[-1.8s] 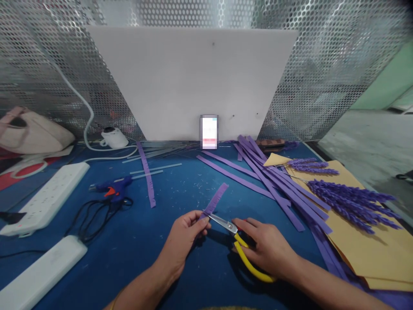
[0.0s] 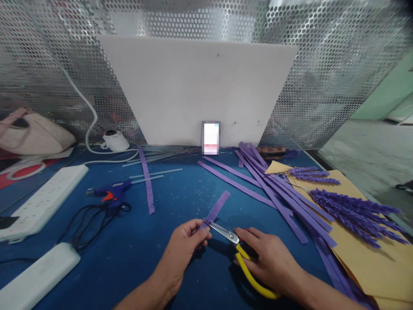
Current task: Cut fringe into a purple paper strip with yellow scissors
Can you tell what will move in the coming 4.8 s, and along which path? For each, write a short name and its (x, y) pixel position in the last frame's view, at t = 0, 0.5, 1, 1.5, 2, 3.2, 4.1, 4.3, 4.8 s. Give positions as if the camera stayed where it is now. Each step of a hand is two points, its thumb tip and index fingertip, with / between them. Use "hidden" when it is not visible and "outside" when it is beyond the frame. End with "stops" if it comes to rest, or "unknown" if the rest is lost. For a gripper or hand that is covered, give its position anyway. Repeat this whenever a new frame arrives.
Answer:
yellow-handled scissors: (240, 249) (240, 249) (243, 252) (248, 256) (250, 265) (246, 258) (248, 255) (247, 254) (257, 238)
purple paper strip: (207, 223) (207, 223) (209, 221) (208, 223) (208, 230) (209, 226) (206, 224) (207, 222) (216, 232)
left hand: (214, 225)/(213, 230) (213, 226)/(212, 231) (211, 224)/(211, 230) (214, 225)/(213, 230) (214, 226)/(213, 234) (211, 224)/(210, 240) (210, 228)/(213, 228) (212, 225)/(213, 225) (229, 216)/(226, 216)
right hand: (241, 257)/(232, 235) (241, 258)/(232, 235) (237, 261)/(233, 246) (240, 268)/(234, 248) (240, 276)/(237, 265) (239, 278)/(247, 272) (240, 274)/(244, 270) (239, 271)/(239, 262) (248, 250)/(241, 234)

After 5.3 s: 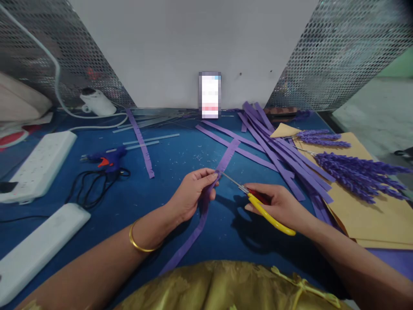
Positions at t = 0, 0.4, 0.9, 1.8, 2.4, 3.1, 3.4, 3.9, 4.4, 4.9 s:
purple paper strip: (208, 191) (200, 191) (202, 189) (204, 188) stops

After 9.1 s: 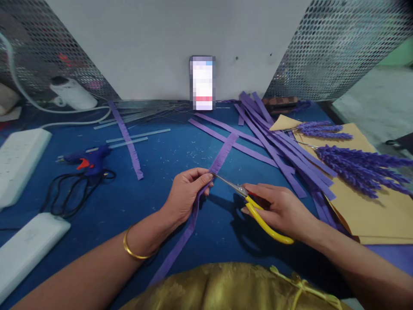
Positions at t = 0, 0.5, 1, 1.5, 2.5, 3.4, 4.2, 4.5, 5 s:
right hand: (242, 208)/(239, 195) (243, 208)/(240, 197) (243, 208)/(239, 194) (243, 208)/(240, 198) (245, 208)/(239, 193) (244, 208)/(239, 193) (243, 210)/(239, 195) (245, 209)/(240, 196) (244, 212)/(242, 205)

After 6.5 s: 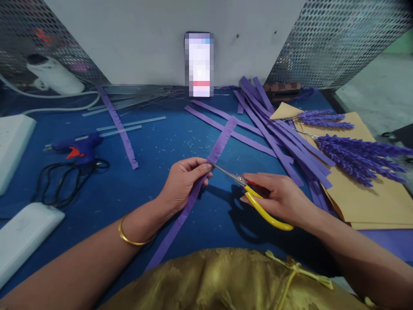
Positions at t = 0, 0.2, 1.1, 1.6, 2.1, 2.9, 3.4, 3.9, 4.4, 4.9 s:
yellow-handled scissors: (248, 189) (248, 189) (248, 190) (248, 188) (247, 184) (234, 196) (237, 203) (239, 206) stops
purple paper strip: (195, 189) (195, 189) (195, 190) (195, 191) (193, 196) (177, 214) (178, 222) (177, 225) stops
left hand: (216, 166)/(212, 168) (215, 165)/(212, 167) (214, 165)/(213, 169) (216, 166)/(214, 167) (218, 166)/(215, 164) (202, 178)/(200, 177) (205, 192)/(202, 186) (204, 195)/(202, 191) stops
right hand: (242, 197)/(238, 186) (241, 199)/(237, 184) (241, 197)/(237, 186) (241, 195)/(237, 183) (239, 193)/(239, 183) (226, 208)/(229, 194) (229, 215)/(230, 201) (229, 218)/(229, 199) (232, 223)/(230, 205) (230, 221)/(229, 203)

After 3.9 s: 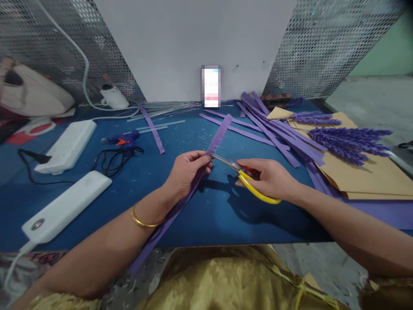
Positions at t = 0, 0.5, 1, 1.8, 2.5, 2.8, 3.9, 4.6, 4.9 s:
right hand: (235, 182)/(235, 171) (237, 182)/(236, 175) (236, 183)/(235, 174) (237, 183)/(238, 178) (237, 183)/(238, 180) (237, 183)/(235, 172) (236, 184)/(236, 175) (238, 183)/(239, 178) (238, 185)/(240, 181)

